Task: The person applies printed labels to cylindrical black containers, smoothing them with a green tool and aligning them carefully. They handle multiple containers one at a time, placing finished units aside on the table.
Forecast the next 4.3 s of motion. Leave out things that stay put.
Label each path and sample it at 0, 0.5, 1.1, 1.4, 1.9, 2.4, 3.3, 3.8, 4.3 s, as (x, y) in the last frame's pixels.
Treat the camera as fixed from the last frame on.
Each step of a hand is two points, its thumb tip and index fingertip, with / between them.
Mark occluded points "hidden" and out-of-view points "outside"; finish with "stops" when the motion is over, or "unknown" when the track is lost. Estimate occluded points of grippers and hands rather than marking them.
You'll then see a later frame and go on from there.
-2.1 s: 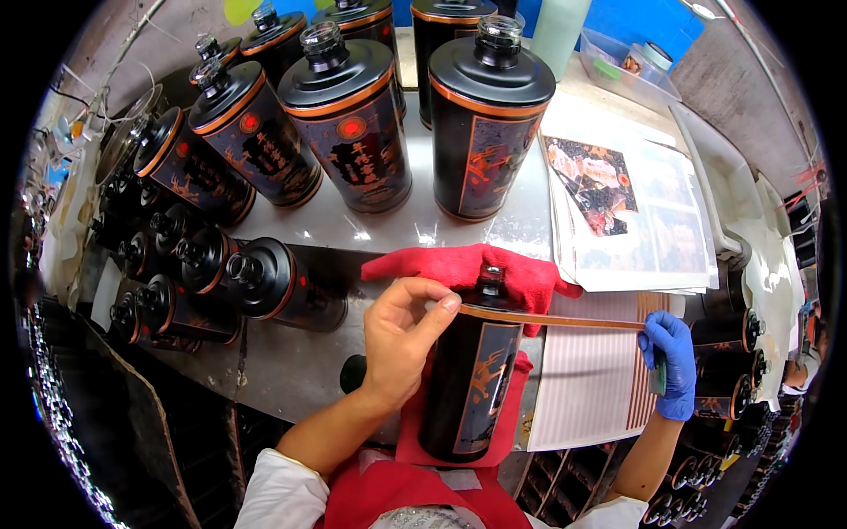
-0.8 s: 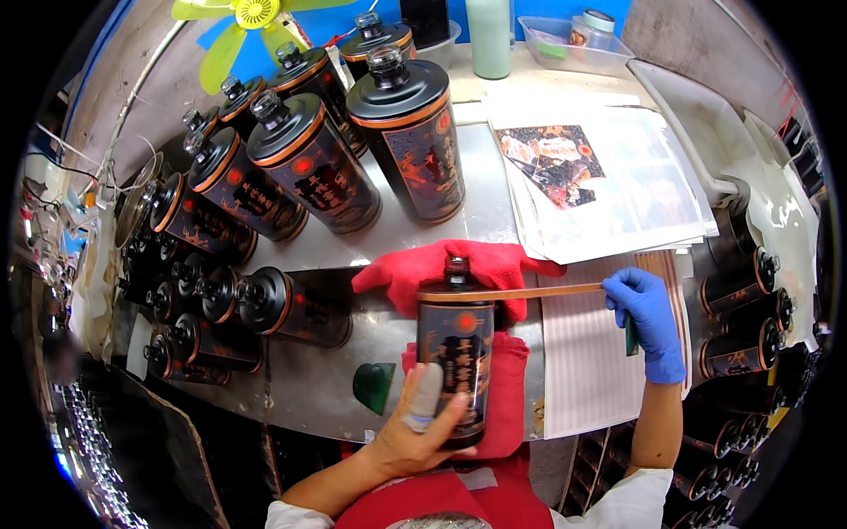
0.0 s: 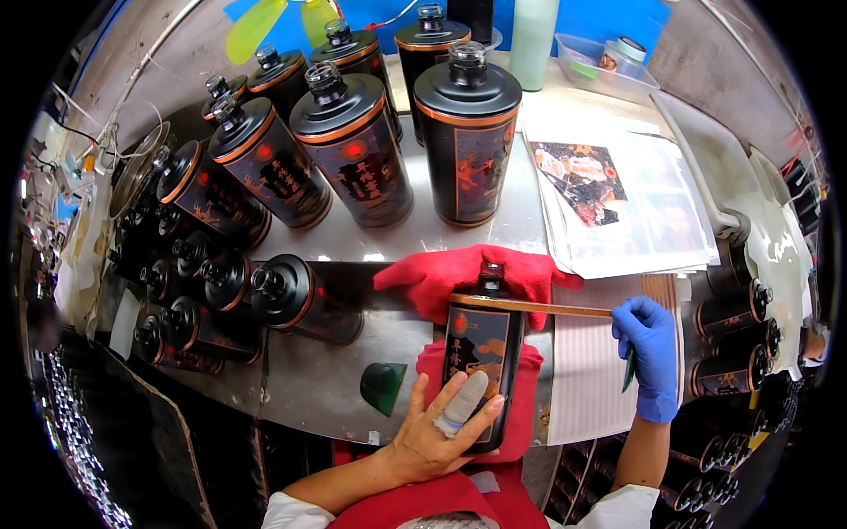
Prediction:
thin orange decal strip: (527, 307) (514, 311) (510, 311) (492, 310) (493, 308) (480, 307) (495, 309) stops
green squeegee card: (629, 369) (607, 370) (601, 368) (568, 374) (572, 368) (540, 374) (539, 370) (533, 370) (530, 370)
left hand: (489, 452)/(495, 403) (487, 457)/(484, 424) (461, 439)/(484, 423) (453, 445)/(437, 400) (467, 448)/(488, 411) (486, 457)/(462, 393) (480, 292)/(447, 235) (488, 303)/(456, 237) (486, 301)/(454, 232)
right hand: (615, 313)/(617, 317) (590, 310)/(593, 316) (582, 310)/(583, 316) (542, 313)/(544, 317) (543, 304)/(543, 310) (513, 309)/(517, 313) (510, 312)/(519, 300) (506, 310)/(515, 300) (503, 309)/(514, 301)

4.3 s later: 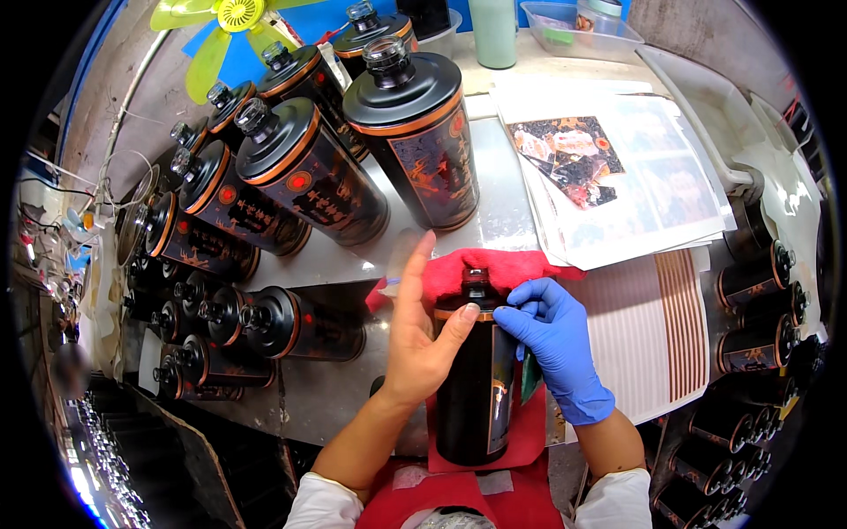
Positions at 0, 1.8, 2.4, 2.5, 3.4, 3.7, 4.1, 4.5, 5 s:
black bottle with printed label: (475, 377) (478, 363) (471, 363) (473, 363) (465, 357) (462, 357) (468, 354) (474, 368) (481, 370)
thin orange decal strip: (484, 316) (474, 300) stops
thin orange decal strip: hidden hidden hidden hidden hidden hidden (670, 396) (556, 468) (515, 468)
green squeegee card: (531, 376) (544, 332) (538, 331) (543, 333) (581, 381) (650, 437) (649, 452) outside (635, 500)
left hand: (473, 309)/(432, 239) (482, 461)/(441, 393) (478, 458)/(435, 390) (480, 465)/(428, 392) (472, 451)/(427, 382) (468, 442)/(429, 381) (469, 437)/(428, 376) (488, 493)/(471, 433) (422, 469)/(422, 467)
right hand: (495, 314)/(509, 303) (547, 313)/(558, 286) (540, 310)/(549, 284) (546, 311)/(556, 287) (603, 367)/(601, 351) (677, 404)/(666, 407) (671, 414)/(667, 414) (576, 493)/(577, 490) (626, 457)/(631, 456)

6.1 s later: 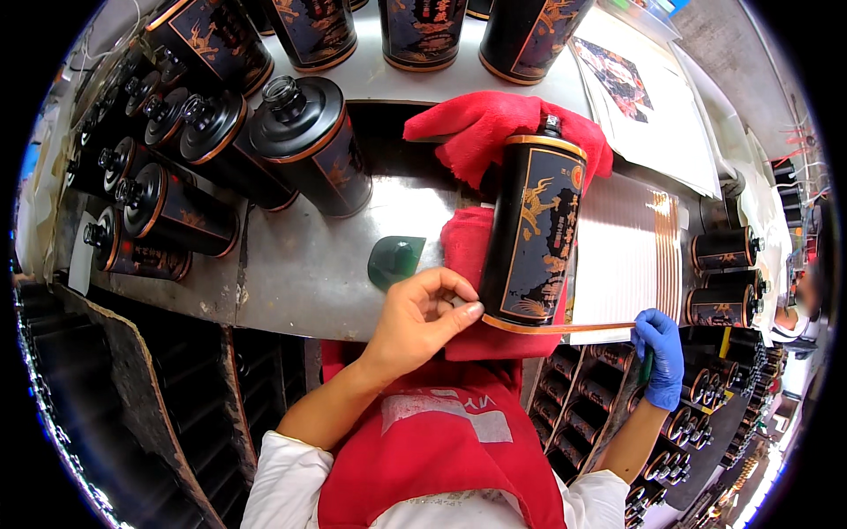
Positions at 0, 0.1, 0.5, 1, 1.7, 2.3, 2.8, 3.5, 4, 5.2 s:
thin orange decal strip: (556, 328) (555, 328) (530, 330) (512, 330) (519, 320) (527, 337) (498, 331) (488, 337) (499, 335) (511, 324)
green squeegee card: (646, 366) (646, 365) (627, 365) (561, 356) (602, 350) (600, 359) (598, 367) (582, 369) (577, 373) (565, 369)
left hand: (476, 312)/(471, 297) (471, 308)/(464, 287) (493, 327)/(474, 281) (481, 319)/(468, 282) (522, 333)/(547, 248) (521, 333)/(547, 250) (495, 337)/(466, 234) (514, 339)/(507, 248) (523, 340)/(541, 247) (530, 315)/(487, 208)
right hand: (640, 321)/(637, 324) (642, 319)/(637, 318) (617, 318)/(619, 284) (532, 327)/(554, 279) (561, 330)/(560, 323) (591, 348)/(585, 340) (564, 335)/(558, 330) (547, 333)/(541, 328) (543, 328)/(538, 328) (537, 319)/(539, 314)

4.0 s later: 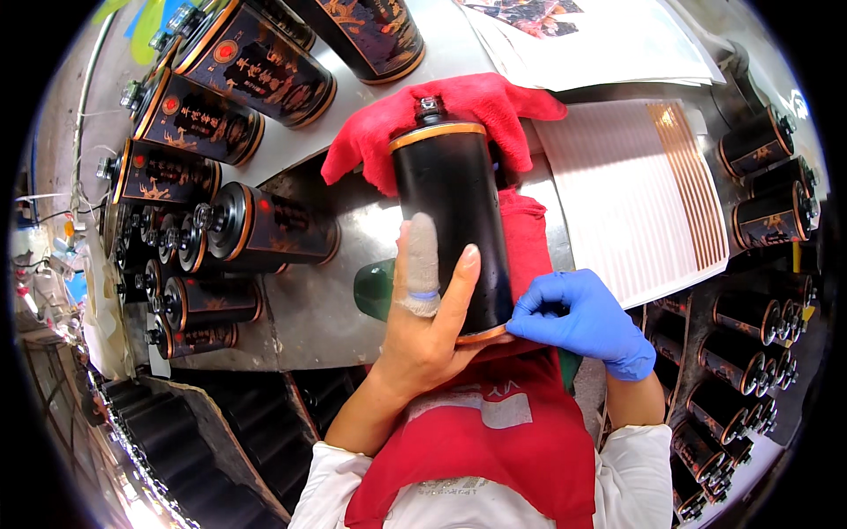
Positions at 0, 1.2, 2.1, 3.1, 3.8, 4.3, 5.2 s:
thin orange decal strip: (483, 335) (481, 325) (485, 326) (474, 328) (468, 330) stops
green squeegee card: (569, 365) (559, 361) (560, 360) (606, 293) (526, 363) (544, 335) (516, 350)
left hand: (504, 337)/(462, 246) (473, 320)/(401, 224) (476, 331)/(404, 232) (490, 331)/(406, 229) (498, 323)/(488, 238) (448, 313)/(393, 250) (481, 319)/(464, 248)
right hand: (514, 323)/(515, 322) (506, 314)/(516, 305) (507, 313)/(516, 305) (613, 257)/(600, 246) (528, 351)/(544, 319) (545, 319)/(556, 292) (516, 338)/(530, 305)

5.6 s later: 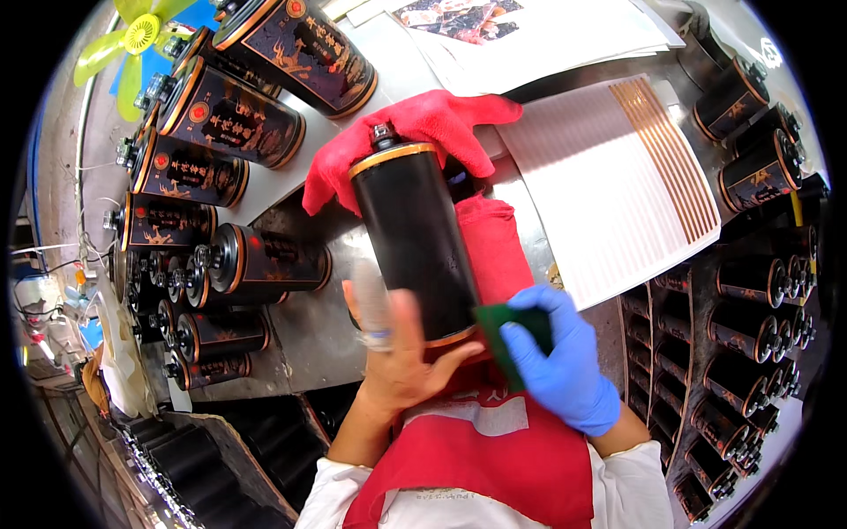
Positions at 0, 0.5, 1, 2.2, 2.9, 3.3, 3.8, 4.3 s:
black bottle with printed label: (414, 241) (419, 244) (424, 237) (263, 337) (251, 345) stops
green squeegee card: (512, 339) (523, 333) (518, 343) (244, 367) (266, 328) (585, 192) (585, 208) hidden
plain black bottle: hidden hidden hidden (115, 368) (129, 332) (155, 286) (112, 320) (163, 403)
left hand: (452, 330)/(404, 272) (460, 335)/(381, 275) (441, 327)/(377, 268) (298, 380)/(254, 365) (107, 317)/(98, 311) (146, 282)/(137, 277) (92, 299)/(94, 306) (47, 359)/(59, 356)
right hand: (509, 331)/(517, 301) (512, 325)/(524, 294) (513, 325)/(522, 296) (206, 339)/(205, 324) (236, 292)/(226, 271) (545, 128)/(541, 137) (535, 145)/(536, 159) (586, 214)/(568, 211)

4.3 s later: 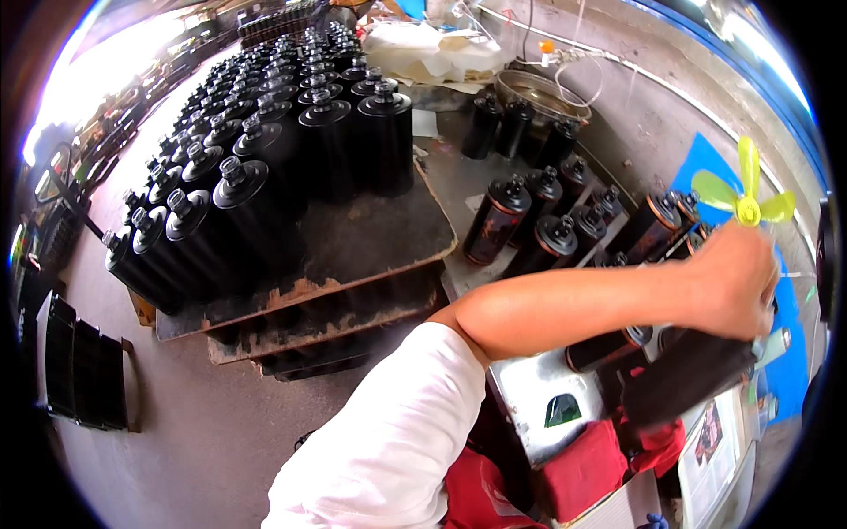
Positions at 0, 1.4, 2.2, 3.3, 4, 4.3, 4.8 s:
green squeegee card: hidden (659, 502) (726, 504) outside (692, 525) outside (640, 521)
plain black bottle: (686, 377) (637, 452) (633, 453) (630, 450) (632, 456) (630, 454) (663, 440)
translucent white cover sheet: (719, 460) (735, 466) (748, 459) hidden hidden hidden hidden
printed label decal: hidden hidden (724, 489) (724, 489) (726, 481) (731, 454) (644, 473)
left hand: (756, 305)/(744, 297) (621, 469)/(641, 415) (619, 466)/(637, 410) (619, 464)/(638, 408) (622, 477)/(641, 420) (618, 473)/(637, 413) (642, 437)/(642, 441)
right hand: (654, 518)/(649, 512) (676, 472)/(681, 468) unknown

